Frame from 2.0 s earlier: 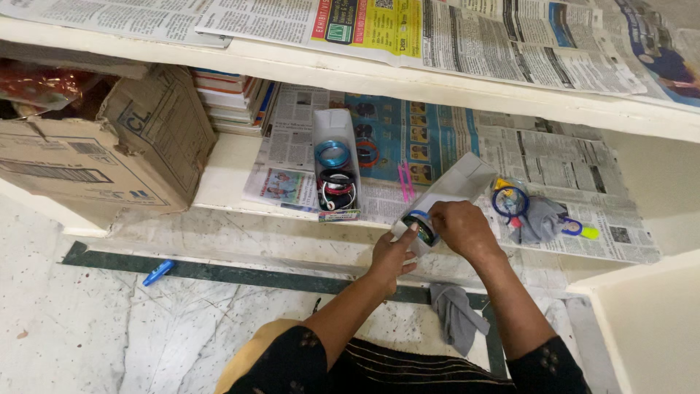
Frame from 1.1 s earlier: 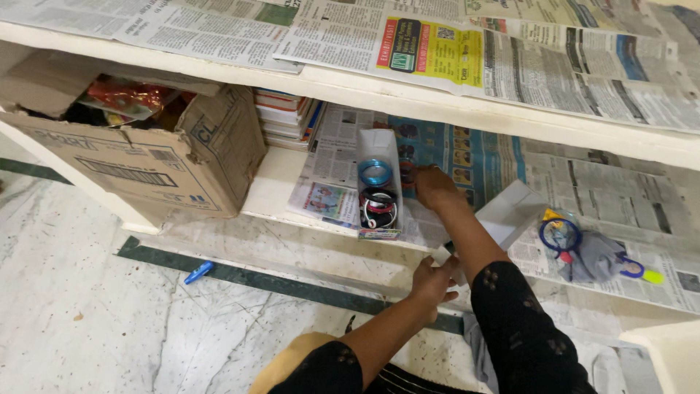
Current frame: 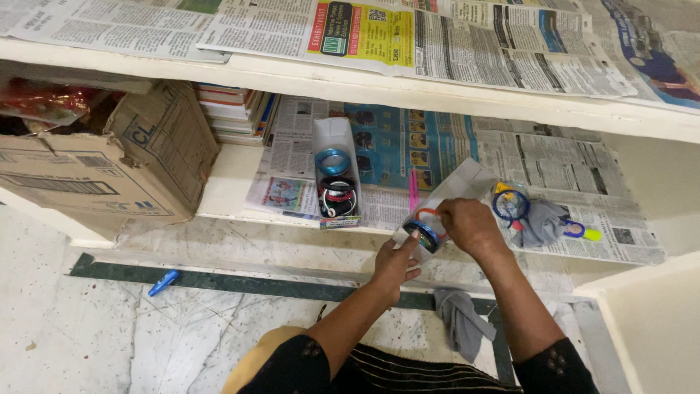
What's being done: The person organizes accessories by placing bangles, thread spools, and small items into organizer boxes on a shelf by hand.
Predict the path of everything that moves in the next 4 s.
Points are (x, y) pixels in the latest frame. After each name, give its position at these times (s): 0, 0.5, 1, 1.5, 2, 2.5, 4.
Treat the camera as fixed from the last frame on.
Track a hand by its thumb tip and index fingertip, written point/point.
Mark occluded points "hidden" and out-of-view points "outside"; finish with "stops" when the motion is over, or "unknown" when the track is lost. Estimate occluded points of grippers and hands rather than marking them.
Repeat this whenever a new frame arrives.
long white organizer box: (451, 199) (448, 199) (451, 196) (446, 194) (445, 199) (436, 219) (431, 211)
shiny light blue bangles: (332, 161) (332, 161) (332, 161) (332, 161) (329, 164) (418, 183) (427, 225)
left hand: (415, 235)/(404, 238) (415, 234)/(405, 238) (412, 236)/(394, 243) (409, 230)/(405, 234) (410, 233)/(390, 239) (411, 234)/(404, 237) (409, 236)/(388, 243)
right hand: (441, 215)/(440, 213) (434, 221)/(432, 217) (369, 169)/(363, 165) (346, 150)/(343, 150) (331, 167)/(326, 166) (432, 183)/(431, 182) (420, 205)/(420, 197)

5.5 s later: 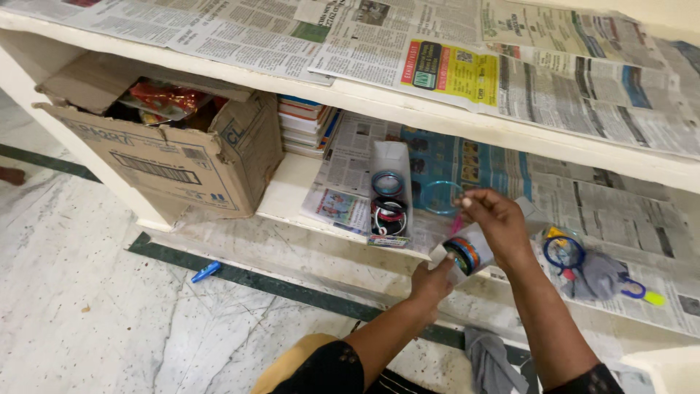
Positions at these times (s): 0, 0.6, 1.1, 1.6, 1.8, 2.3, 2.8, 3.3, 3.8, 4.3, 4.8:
long white organizer box: (472, 241) (504, 228) (504, 228) (496, 236) (496, 234) (493, 235) (496, 236) (496, 226) (497, 226) (480, 239) (489, 236)
thin light blue bangle: (442, 198) (477, 251) (473, 251) (483, 248) (476, 250) (473, 251) (473, 251) hidden hidden hidden hidden
pair of light blue bangles: (387, 183) (387, 183) (387, 183) (387, 183) (387, 183) (387, 183) (387, 183) (387, 183) (386, 180) (449, 177) (511, 213)
left hand: (450, 256)/(442, 260) (457, 247)/(460, 242) (452, 250)/(456, 248) (459, 256)/(428, 258) (458, 259)/(427, 256) (458, 261)/(428, 254) (460, 261)/(431, 254) (457, 259)/(430, 253) (455, 254)/(428, 250) (446, 247)/(430, 250) (455, 260)/(432, 257)
right hand: (466, 203)/(462, 197) (504, 254)/(496, 251) (499, 253)/(493, 250) (500, 241)/(500, 242) (491, 247)/(490, 246) (485, 250)/(481, 244) (487, 250)/(480, 244) (408, 185)/(403, 183) (403, 188)/(398, 183) (468, 189)/(464, 185) (538, 226)/(532, 219)

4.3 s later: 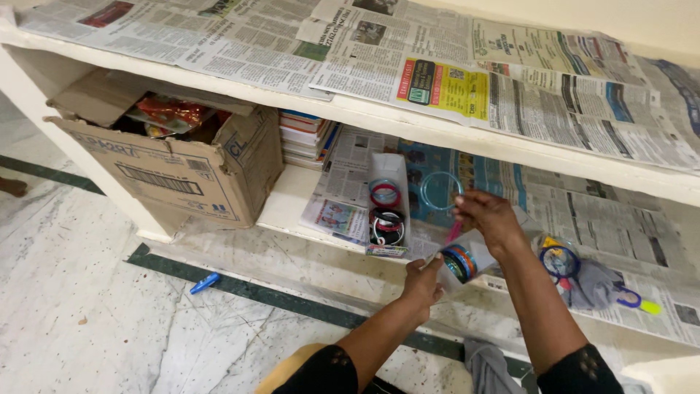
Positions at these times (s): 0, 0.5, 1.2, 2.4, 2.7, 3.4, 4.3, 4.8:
long white organizer box: (472, 250) (481, 246) (491, 236) (490, 243) (488, 241) stops
pair of light blue bangles: (441, 190) (501, 224) (480, 258) (474, 257) (469, 258) (468, 256) hidden hidden
left hand: (440, 258)/(426, 261) (449, 270)/(428, 268) (476, 280)/(480, 265) (452, 267)/(421, 268) (454, 272)/(427, 268) (451, 269)/(427, 264) (436, 264)/(426, 260) (447, 262)/(424, 262)
right hand: (459, 201)/(456, 197) (526, 236)/(520, 230) (483, 265)/(472, 261) (486, 253)/(486, 244) (483, 256)/(477, 250) (480, 254)/(475, 241) (391, 192)/(390, 192) (393, 202)/(391, 199)

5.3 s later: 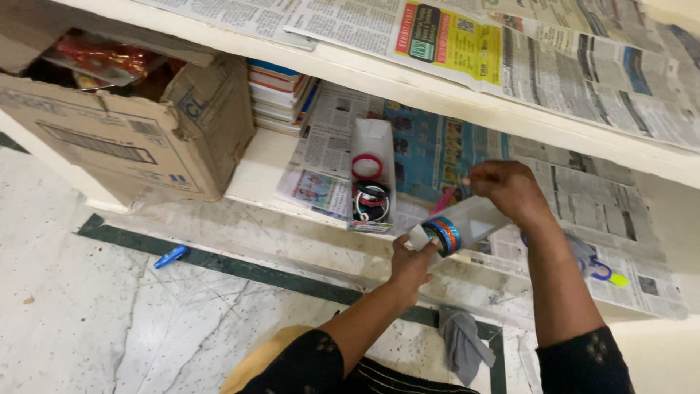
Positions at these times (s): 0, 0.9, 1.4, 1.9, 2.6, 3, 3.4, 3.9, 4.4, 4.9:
pale blue bangle: (457, 182) (454, 231) (454, 231) hidden hidden hidden hidden hidden hidden hidden
pink bangle: (366, 167) (366, 167) (366, 167) (363, 164) (475, 217) (455, 230) stops
black bangle: (371, 198) (371, 198) (371, 198) (371, 198) (371, 198) (371, 198) (371, 198) (371, 198) (371, 192) (444, 175)
right hand: (467, 183)/(468, 177) (463, 230)/(459, 222) (464, 207)/(462, 199) (380, 168)/(377, 167) (489, 219)/(489, 207) (473, 229)/(471, 221) (469, 229)/(464, 221) (472, 226)/(469, 217) (380, 195)/(377, 181) (463, 178)/(465, 166)

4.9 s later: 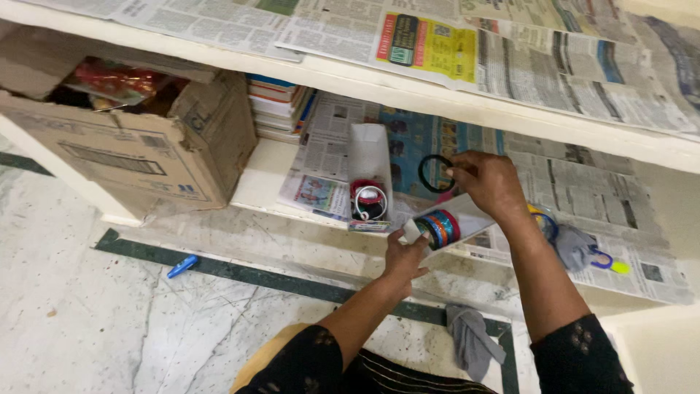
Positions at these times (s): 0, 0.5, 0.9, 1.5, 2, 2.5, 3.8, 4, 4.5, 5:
long white organizer box: (457, 221) (464, 217) (461, 216) (470, 211) (464, 211) (462, 221) (465, 216) (465, 215) (455, 218) (466, 212)
black bangle: (436, 173) (453, 223) stops
white bangle: (370, 202) (370, 202) (370, 202) (369, 200) (380, 175) (463, 186) (459, 220) stops
black thread spool: hidden hidden hidden hidden hidden (376, 194) (376, 194) (376, 194) (376, 194) (369, 180)
right hand: (453, 174)/(454, 163) (464, 217)/(466, 211) (461, 217)/(462, 209) (379, 186)/(373, 176) (393, 167)/(393, 162) (476, 183)/(480, 177) (470, 216)/(471, 209) (470, 217)/(469, 209) (473, 205)/(472, 196) (373, 204)/(370, 205)

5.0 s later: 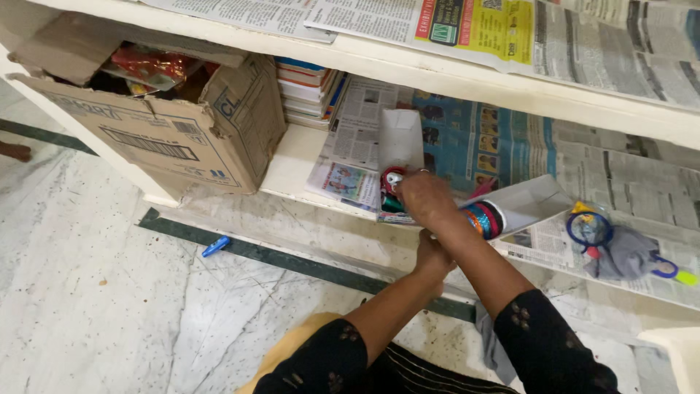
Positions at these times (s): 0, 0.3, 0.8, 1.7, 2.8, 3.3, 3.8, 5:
black thread spool: (405, 172) (402, 164) (408, 147) stops
dark red bangle: (394, 181) (394, 181) (399, 181) (523, 194) (503, 216) (506, 214) hidden (503, 218)
dark red bangle: hidden hidden hidden (400, 185) (400, 185) (390, 180) (431, 145) (515, 217)
left hand: (455, 231)/(437, 226) (463, 234)/(438, 225) stops
right hand: (407, 197)/(404, 198) (408, 191)/(400, 183) (410, 198)/(406, 187) (546, 205)/(544, 197) (519, 195)/(516, 184) (409, 180)/(407, 174) (449, 157)/(448, 150) (523, 215)/(517, 211)

